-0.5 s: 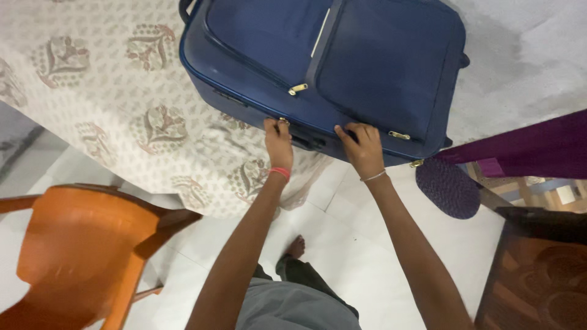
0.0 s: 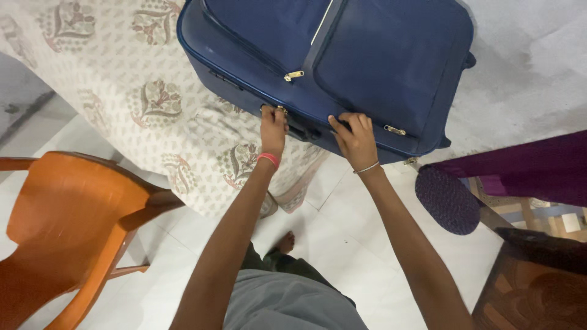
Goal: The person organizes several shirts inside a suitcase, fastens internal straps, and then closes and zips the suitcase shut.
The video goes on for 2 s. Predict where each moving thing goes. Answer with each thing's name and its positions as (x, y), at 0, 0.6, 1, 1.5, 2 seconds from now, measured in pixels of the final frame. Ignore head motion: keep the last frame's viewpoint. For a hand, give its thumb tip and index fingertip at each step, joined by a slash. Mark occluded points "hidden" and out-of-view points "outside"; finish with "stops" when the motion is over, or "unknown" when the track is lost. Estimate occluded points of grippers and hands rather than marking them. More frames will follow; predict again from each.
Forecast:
gold zipper pull of the blue suitcase: (410, 161) (416, 161) (420, 161) (425, 156) (419, 154)
left hand: (279, 108)/(278, 113) (377, 141)/(375, 145) (391, 145)/(389, 148) (398, 137)/(394, 137) (389, 134)/(385, 136)
right hand: (332, 131)/(328, 116) (421, 157)/(433, 151) (416, 162)/(423, 160) (426, 161)/(417, 165) (418, 160)/(416, 163)

